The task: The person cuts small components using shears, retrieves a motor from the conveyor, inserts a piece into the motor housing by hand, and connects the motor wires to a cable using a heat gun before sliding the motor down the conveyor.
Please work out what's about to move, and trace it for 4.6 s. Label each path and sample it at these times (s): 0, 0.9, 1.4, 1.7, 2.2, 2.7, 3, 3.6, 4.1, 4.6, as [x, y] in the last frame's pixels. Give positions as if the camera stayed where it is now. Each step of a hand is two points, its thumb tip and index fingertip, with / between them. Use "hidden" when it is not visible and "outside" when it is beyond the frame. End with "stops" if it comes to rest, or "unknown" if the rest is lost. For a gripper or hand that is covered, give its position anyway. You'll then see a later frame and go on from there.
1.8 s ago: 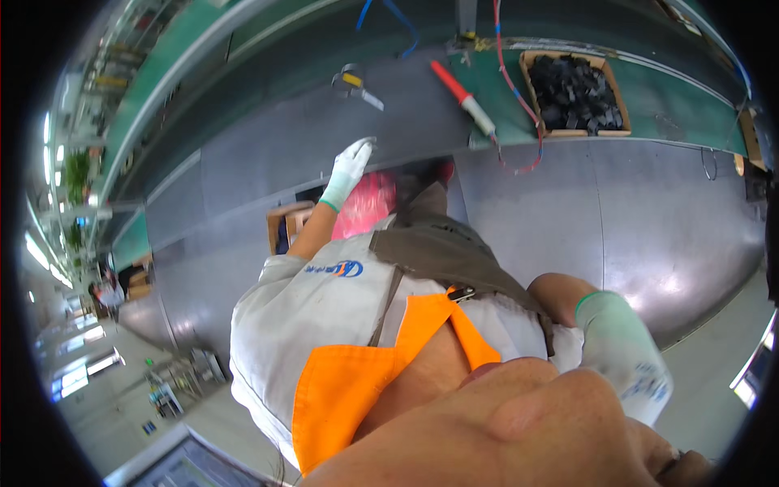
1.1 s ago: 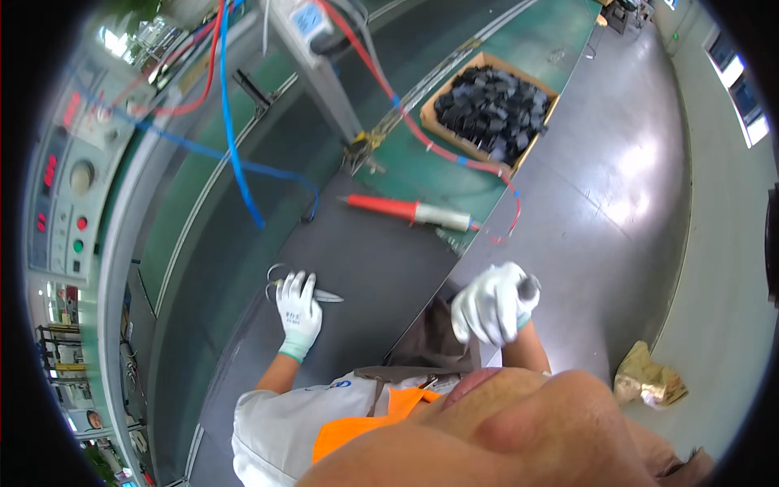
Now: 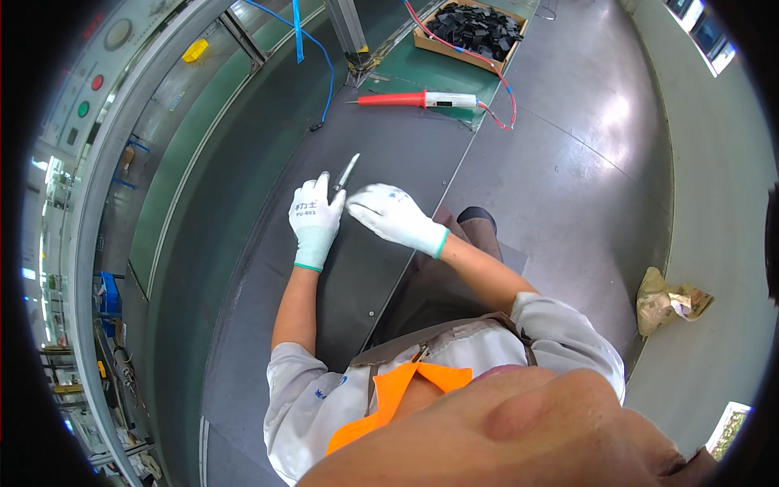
metal shears with yellow-wrapped handle: [337, 189] [302, 194] [307, 192] [294, 193] [315, 179] [294, 171] [305, 158] stops
left hand: [338, 195]/[323, 174] [288, 190]/[287, 176] [290, 193]/[290, 176] [294, 192]/[290, 174] [318, 174]/[304, 154] [304, 173]/[288, 158] [309, 172]/[303, 157] [313, 174]/[305, 157] stops
right hand: [354, 214]/[351, 204] [329, 205]/[325, 190] [331, 215]/[325, 192] [330, 215]/[319, 191] [334, 193]/[322, 156] [297, 174]/[284, 157] [303, 172]/[297, 144] [310, 163]/[303, 138] stops

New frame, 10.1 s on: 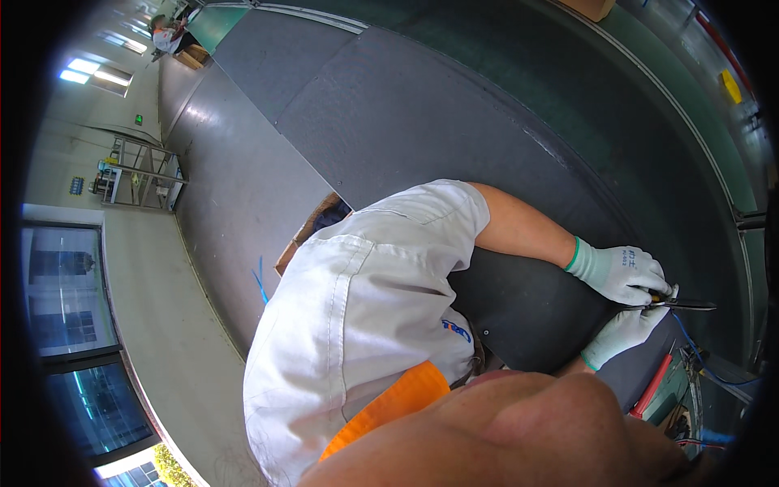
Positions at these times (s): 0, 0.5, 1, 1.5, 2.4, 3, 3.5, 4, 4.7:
left hand: [643, 303]/[662, 294] [644, 303]/[662, 294] [642, 301]/[662, 292] [640, 306]/[661, 292] [644, 318]/[662, 301] [646, 320]/[658, 303] [641, 316]/[655, 298] [640, 323]/[657, 307] [639, 324]/[663, 298]
right hand: [651, 291]/[672, 285] [652, 291]/[673, 285] [650, 292]/[672, 285] [649, 292]/[671, 286] [654, 308]/[673, 300] [653, 323]/[672, 315] [651, 307]/[669, 297] [655, 311]/[665, 295] [649, 300]/[671, 293]

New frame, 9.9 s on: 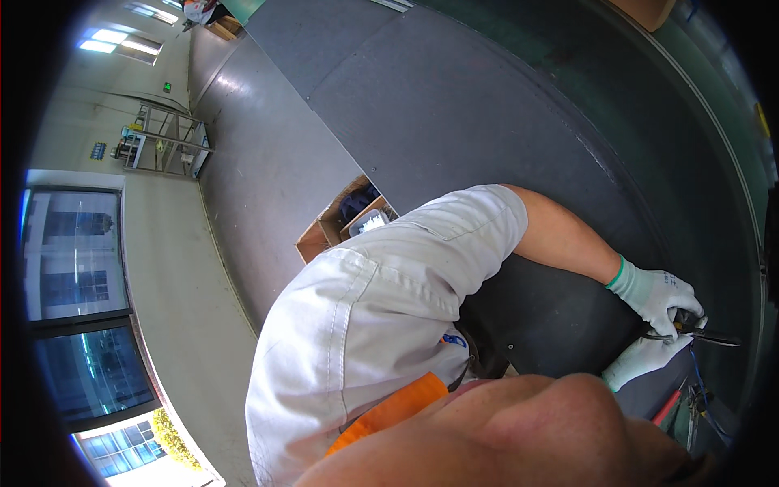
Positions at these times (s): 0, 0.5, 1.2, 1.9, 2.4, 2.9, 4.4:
metal shears with yellow-wrapped handle: [691, 334] [694, 328] [697, 313] [690, 325] [687, 314] [687, 304] [696, 298]
left hand: [666, 345]/[692, 320] [670, 338]/[695, 325] [675, 327]/[698, 308] [669, 332]/[700, 307] [667, 332]/[692, 306] [670, 320]/[695, 296] [672, 302]/[690, 296]
right hand: [676, 322]/[700, 319] [669, 319]/[697, 322] [668, 314]/[679, 311] [669, 317]/[689, 312] [660, 321]/[684, 314] [670, 309]/[690, 304] [670, 300]/[690, 298]

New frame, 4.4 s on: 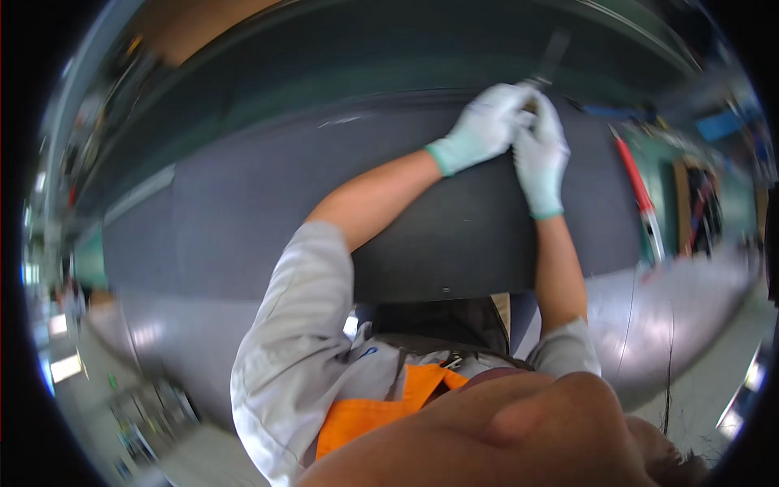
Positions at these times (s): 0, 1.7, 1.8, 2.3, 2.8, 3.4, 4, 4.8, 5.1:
metal shears with yellow-wrapped handle: [537, 88] [560, 97] stops
left hand: [525, 115]/[531, 93] [554, 122]/[553, 100] [556, 124]/[554, 100] [555, 122]/[553, 100] [553, 123]/[553, 102] [554, 123]/[552, 100] [553, 122]/[554, 99] [555, 129]/[558, 103] [555, 128]/[559, 99]
right hand: [522, 117]/[534, 94] [543, 119]/[554, 98] stops

